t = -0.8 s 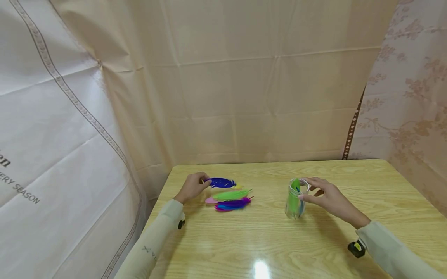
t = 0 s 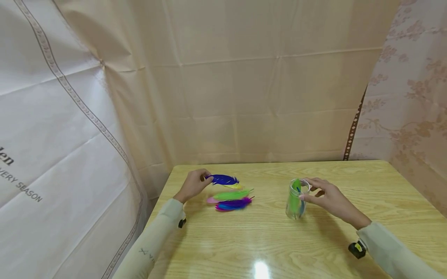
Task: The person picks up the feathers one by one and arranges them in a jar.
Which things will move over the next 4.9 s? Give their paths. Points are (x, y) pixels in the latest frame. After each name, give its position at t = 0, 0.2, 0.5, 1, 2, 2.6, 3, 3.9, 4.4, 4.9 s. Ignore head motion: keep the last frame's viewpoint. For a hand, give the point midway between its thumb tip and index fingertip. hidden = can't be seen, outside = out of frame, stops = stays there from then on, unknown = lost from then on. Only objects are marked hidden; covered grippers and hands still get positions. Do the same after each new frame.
dark blue feather: (223, 180) (223, 179) (226, 178) (230, 176) (238, 176) (245, 173) (250, 172) (264, 170) (273, 171) (282, 172)
left hand: (213, 179) (213, 178) (215, 177) (218, 175) (227, 173) (232, 171) (237, 170) (250, 167) (260, 167) (268, 168)

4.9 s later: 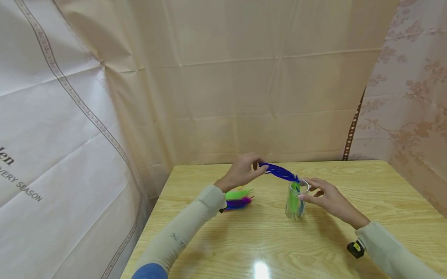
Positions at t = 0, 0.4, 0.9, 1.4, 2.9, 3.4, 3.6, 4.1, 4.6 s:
dark blue feather: (281, 172) (286, 174) (292, 178) (297, 183) (299, 191) hidden hidden hidden hidden
left hand: (268, 168) (274, 169) (279, 171) (288, 176) (298, 184) (296, 183) (294, 182) (283, 179) (270, 176)

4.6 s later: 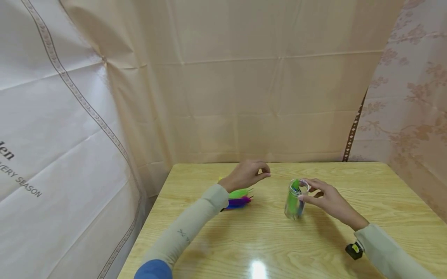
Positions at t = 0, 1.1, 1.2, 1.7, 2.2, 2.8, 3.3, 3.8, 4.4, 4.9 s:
left hand: (270, 176) (245, 170) (243, 170) (233, 171) (228, 173) (223, 176) (223, 178) (223, 181) (222, 184) (222, 179)

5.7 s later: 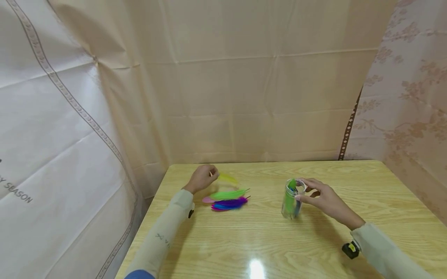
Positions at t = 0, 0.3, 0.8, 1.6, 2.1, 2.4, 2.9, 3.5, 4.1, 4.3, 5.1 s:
yellow feather: (228, 178) (229, 178) (232, 178) (236, 179) (239, 178) (242, 178) (248, 178) (260, 178) (267, 174) (270, 173) (285, 175)
left hand: (219, 175) (221, 175) (223, 175) (227, 174) (230, 173) (232, 173) (239, 172) (248, 172) (254, 169) (257, 167) (273, 168)

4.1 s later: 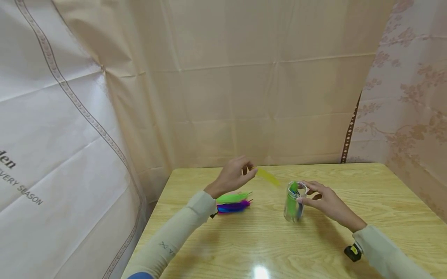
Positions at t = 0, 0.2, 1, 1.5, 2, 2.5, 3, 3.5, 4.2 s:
yellow feather: (268, 177) (271, 176) (286, 177) (293, 181) (297, 188) (298, 191) stops
left hand: (256, 171) (258, 170) (274, 170) (283, 173) (291, 180) (294, 184) (298, 189) (299, 189) (280, 182)

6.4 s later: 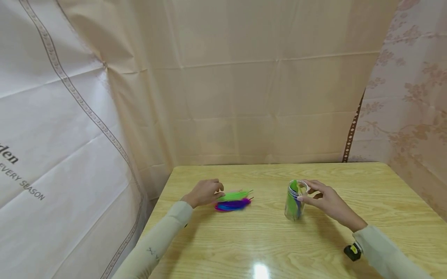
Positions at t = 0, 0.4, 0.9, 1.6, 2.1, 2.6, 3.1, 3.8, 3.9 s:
left hand: (224, 194) (220, 196) (218, 200) (217, 199) (218, 195) (218, 193) (217, 190) (215, 195) (215, 196)

